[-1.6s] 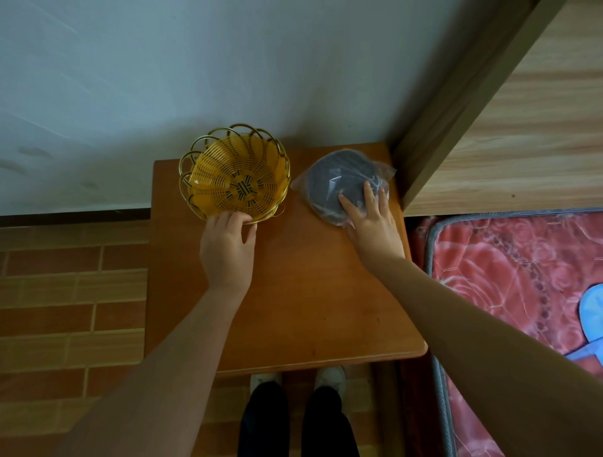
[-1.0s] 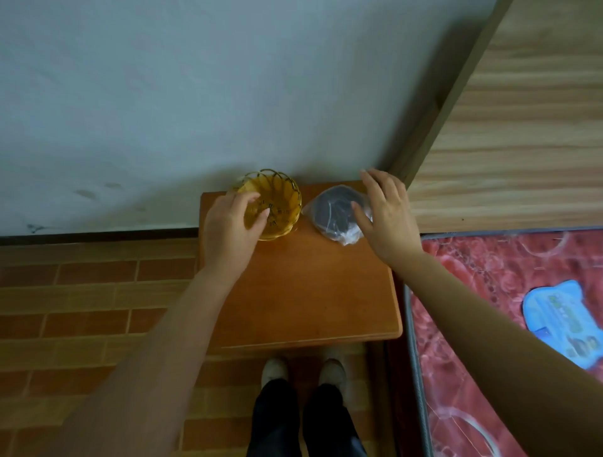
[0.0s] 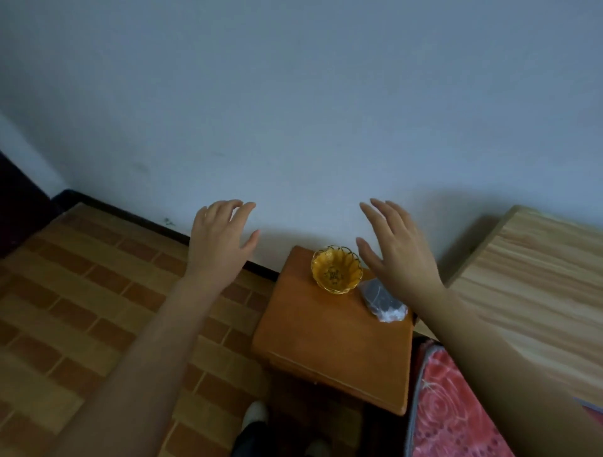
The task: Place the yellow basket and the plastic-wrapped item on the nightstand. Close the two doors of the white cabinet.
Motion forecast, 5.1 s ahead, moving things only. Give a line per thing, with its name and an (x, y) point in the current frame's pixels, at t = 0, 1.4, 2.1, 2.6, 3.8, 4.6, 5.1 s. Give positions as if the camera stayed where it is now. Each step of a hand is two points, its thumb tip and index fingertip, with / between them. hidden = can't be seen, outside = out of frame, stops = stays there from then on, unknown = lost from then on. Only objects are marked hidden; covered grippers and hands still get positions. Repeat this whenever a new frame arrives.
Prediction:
right hand: (357, 236)/(365, 206) outside unknown

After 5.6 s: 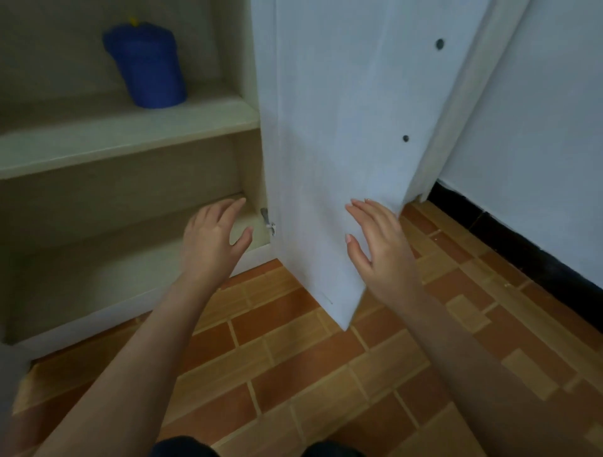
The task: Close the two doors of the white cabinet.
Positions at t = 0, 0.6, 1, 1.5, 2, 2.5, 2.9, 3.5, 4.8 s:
white cabinet door with brass handle: (349, 132) (349, 132) (345, 125) (330, 135) (321, 140) (268, 148) (203, 135) (166, 107) (152, 70)
left hand: (250, 227)/(240, 199) (331, 207)/(328, 172) (340, 234)/(335, 182) (368, 276)/(339, 214) (351, 269)/(323, 218) (290, 284)/(269, 235) (204, 277)/(167, 239) (131, 244)/(110, 217) (100, 198)/(49, 153)
right hand: (350, 231)/(348, 208) (397, 222)/(415, 187) (405, 222)/(406, 182) (396, 233)/(389, 195) (378, 238)/(366, 203) (330, 224)/(325, 178) (238, 194)/(227, 134) (157, 151)/(115, 92) (144, 129)/(93, 77)

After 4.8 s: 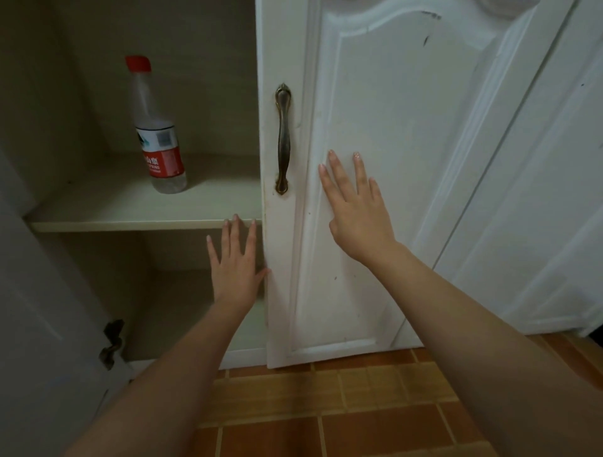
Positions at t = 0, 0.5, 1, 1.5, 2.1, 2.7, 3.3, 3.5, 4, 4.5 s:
white cabinet door with stickers: (42, 339) (42, 339) (42, 339) (42, 339) (42, 339) outside outside outside (59, 244) (94, 221)
left hand: (269, 264)/(250, 217) (262, 261)/(244, 218) (192, 303)/(170, 265) outside unknown
right hand: (345, 214)/(325, 162) (343, 219)/(327, 169) (302, 255)/(300, 210) (176, 402)/(173, 319) outside outside outside/(62, 439) outside/(131, 408) (246, 410)/(236, 345) (293, 352)/(279, 303)

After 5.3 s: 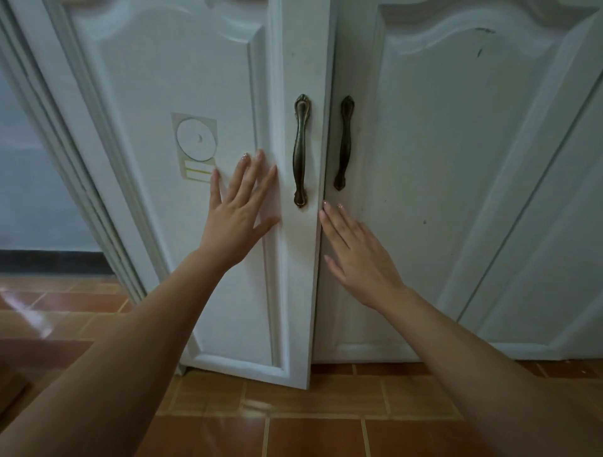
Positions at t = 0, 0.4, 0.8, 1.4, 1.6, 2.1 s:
white cabinet door with stickers: (193, 184) (206, 174) stops
left hand: (277, 215)/(270, 166) (279, 207)/(276, 158) (280, 204)/(276, 155) (285, 204)/(277, 152) (285, 205)/(277, 153) (285, 200)/(280, 157)
right hand: (326, 255)/(326, 210) (328, 240)/(325, 198) (326, 234)/(326, 192) (311, 227)/(321, 180) (315, 222)/(322, 179) (336, 226)/(340, 187)

